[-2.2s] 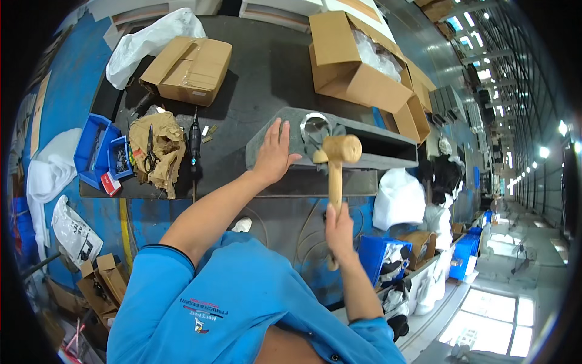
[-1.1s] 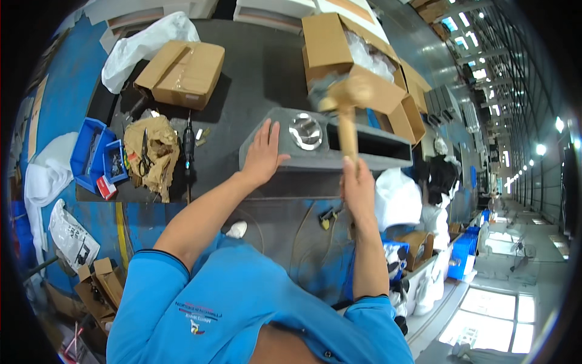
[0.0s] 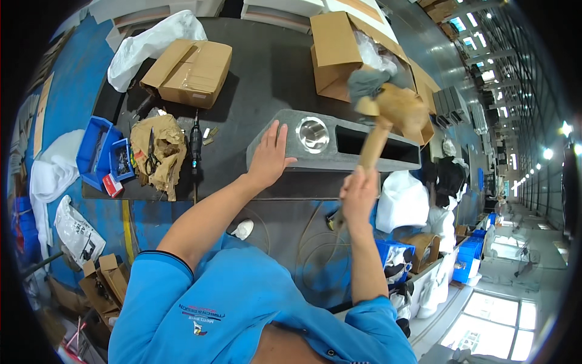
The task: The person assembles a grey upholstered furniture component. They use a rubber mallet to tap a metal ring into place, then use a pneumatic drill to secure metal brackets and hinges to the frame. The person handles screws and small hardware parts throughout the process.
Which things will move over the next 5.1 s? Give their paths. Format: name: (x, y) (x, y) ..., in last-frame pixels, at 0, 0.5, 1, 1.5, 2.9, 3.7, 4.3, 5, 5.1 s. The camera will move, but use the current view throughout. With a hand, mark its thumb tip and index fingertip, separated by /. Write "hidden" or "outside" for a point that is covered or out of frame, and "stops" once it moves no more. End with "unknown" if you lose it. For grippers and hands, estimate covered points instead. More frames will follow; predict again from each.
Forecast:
wooden mallet with cloth-wrapped head: (379, 135) (337, 170) (341, 133) (165, 108) hidden hidden hidden hidden hidden
grey upholstered armrest with cup holder: (333, 145) (332, 149) (319, 149) (328, 144) (356, 189) (353, 163) (348, 164) (317, 136) (303, 130)
left hand: (293, 162)/(283, 128) (296, 164)/(288, 130) (297, 162)/(283, 133) (166, 141)/(169, 152) (333, 152)/(321, 146) (315, 108)/(302, 84) (292, 106)/(283, 100) (236, 104)/(222, 102) (236, 95)/(222, 94)
right hand: (353, 169)/(350, 174) (333, 207)/(338, 208) (342, 164)/(336, 173) (252, 211)/(259, 200) (352, 232)/(367, 211) (392, 193)/(388, 175) (418, 193)/(413, 199) (404, 157)/(401, 157) (388, 175)/(384, 179)

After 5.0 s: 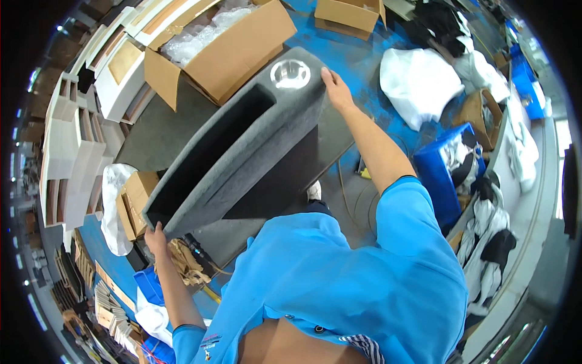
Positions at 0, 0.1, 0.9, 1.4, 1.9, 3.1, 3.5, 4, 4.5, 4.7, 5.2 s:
grey upholstered armrest with cup holder: (241, 150) (241, 144) (245, 163) stops
grey lid panel with black underside: hidden hidden (409, 348) (411, 353) (424, 340) (268, 200) stops
brass hinge: hidden hidden hidden hidden hidden (189, 220) (189, 220) (189, 220) (189, 216) (193, 219) (220, 248)
brass hinge: hidden hidden hidden hidden hidden (183, 232) (183, 232) (192, 236) (205, 239) stops
left hand: (158, 221)/(155, 225) (154, 215)/(151, 219) (277, 230)/(281, 217) (263, 276)/(262, 271) (265, 284)/(263, 281) (250, 293)/(251, 293) (228, 304)/(230, 302) (213, 273)/(214, 271) (198, 216)/(195, 217) (199, 219)/(197, 219) (225, 242)/(229, 245)
right hand: (322, 78)/(331, 74) (334, 110)/(344, 110) (382, 338)/(385, 342) outside (421, 357)/(424, 355) (269, 204)/(266, 200) (205, 227)/(199, 223) (207, 231)/(205, 227) (217, 239)/(214, 233) (218, 238)/(215, 231) (225, 239)/(227, 238)

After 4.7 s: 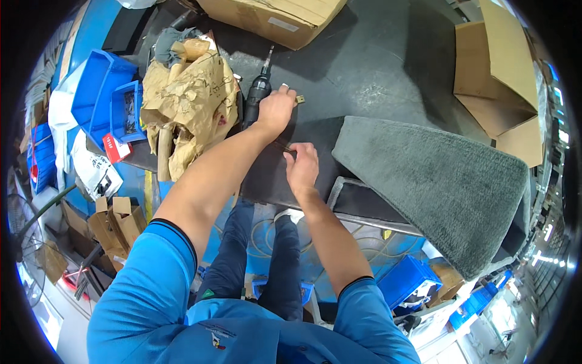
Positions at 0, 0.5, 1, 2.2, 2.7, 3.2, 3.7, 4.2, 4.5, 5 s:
black pneumatic screwdriver: (256, 96) (256, 96) (256, 96) (269, 136) (325, 297) (311, 333) (324, 328) (316, 328) (323, 326) (356, 319)
brass hinge: (299, 99) (292, 188) (370, 202) stops
left hand: (293, 102)/(289, 99) (291, 177)/(289, 183) (185, 176)/(192, 175) (218, 118)/(222, 113) (224, 83)/(235, 84) (215, 76)/(227, 77) (210, 69)/(223, 71) (203, 75)/(218, 75) (190, 88)/(202, 87) (176, 133)/(185, 140)
right hand: (283, 155)/(291, 145) (297, 173)/(294, 171) (375, 191)/(379, 189) (272, 140)/(273, 138) (332, 292)/(321, 296) (318, 328)/(303, 330) (329, 325)/(316, 326) (324, 325)/(310, 327) (333, 323)/(320, 328) (366, 309)/(349, 313)

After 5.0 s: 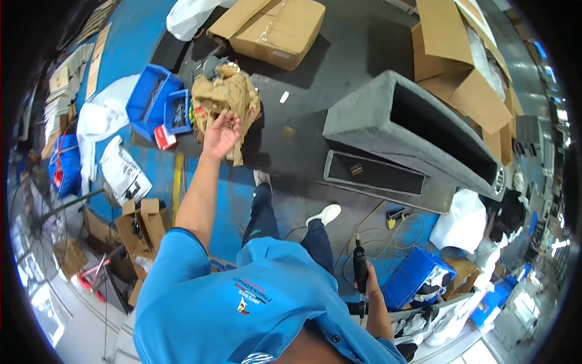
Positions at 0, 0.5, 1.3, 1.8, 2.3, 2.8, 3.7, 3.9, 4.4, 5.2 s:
black pneumatic screwdriver: (360, 268) (368, 287) (414, 262) (396, 226) (394, 235) (391, 237) (420, 212) (418, 215) (416, 224) (422, 232)
brass hinge: (356, 169) (356, 169) (356, 169) (356, 169) (356, 169) (356, 169) (356, 163) (378, 179) (402, 197) (402, 199)
handful of small screws: (228, 125) hidden hidden (376, 206) hidden hidden hidden hidden hidden hidden
left hand: (222, 115)/(228, 118) (291, 250)/(282, 259) (382, 197)/(379, 207) (384, 196)/(384, 203) (380, 201)/(381, 203) (380, 205)/(379, 206) (354, 168)/(351, 160) (376, 182)/(376, 175) (398, 199)/(400, 196) (397, 200)/(400, 199)
right hand: (369, 263)/(355, 270) (365, 276)/(348, 278) (406, 257)/(397, 258) (393, 224)/(384, 224) (388, 233)/(383, 232) (384, 233)/(381, 233) (426, 204)/(417, 197) (424, 208)/(415, 200) (417, 219)/(408, 210) (414, 242)/(424, 229)

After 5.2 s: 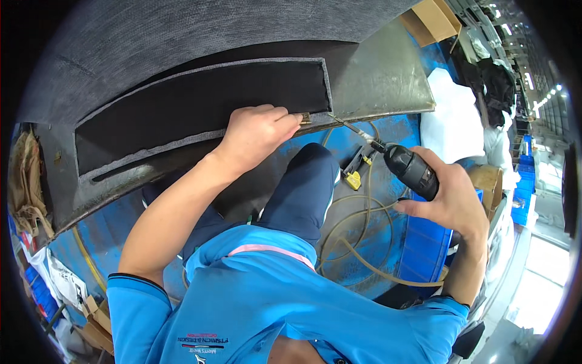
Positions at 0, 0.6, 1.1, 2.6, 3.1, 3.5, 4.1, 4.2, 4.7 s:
black pneumatic screwdriver: (411, 171) (401, 152) (395, 149) (360, 124) (393, 153) (388, 188) (386, 183) (381, 184) (386, 187)
handful of small screws: hidden hidden hidden hidden hidden (258, 186) (266, 171) (266, 169) (286, 159)
left hand: (294, 129)/(297, 121) (296, 128)/(294, 124) (294, 129)/(297, 120) (295, 129)/(296, 122) (294, 127)/(291, 122) (262, 159)/(272, 170) (269, 138)/(282, 149) (268, 133)/(282, 147) (292, 125)/(304, 137)
right hand: (403, 207)/(412, 155) (399, 195)/(411, 139) (397, 191)/(410, 140) (380, 159)/(385, 118) (390, 200)/(409, 148) (391, 228)/(393, 176) (382, 228)/(384, 169) (379, 229)/(381, 170) (375, 230)/(392, 163)

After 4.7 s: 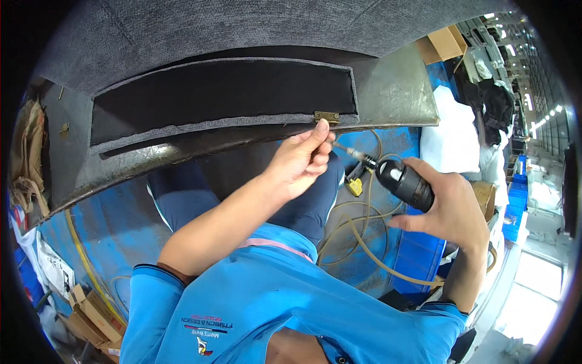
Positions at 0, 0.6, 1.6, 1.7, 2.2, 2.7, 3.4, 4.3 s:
black pneumatic screwdriver: (406, 184) (402, 143) (377, 109) (375, 108) (364, 110) (406, 133) (326, 130) (225, 204)
handful of small screws: (314, 155) (331, 147) hidden hidden hidden hidden hidden hidden
left hand: (323, 124)/(332, 137) (331, 118)/(341, 115) (283, 67)/(283, 62) (282, 67)/(282, 62) (280, 67)/(280, 63) (258, 44)/(269, 46) (216, 98)/(229, 92) (140, 123)/(156, 123)
right hand: (396, 221)/(410, 165) (403, 187)/(414, 135) (396, 144)/(399, 92) (396, 142)/(397, 90) (385, 151)/(383, 94) (394, 163)/(406, 132) (328, 137)/(316, 122) (205, 218)/(226, 180)

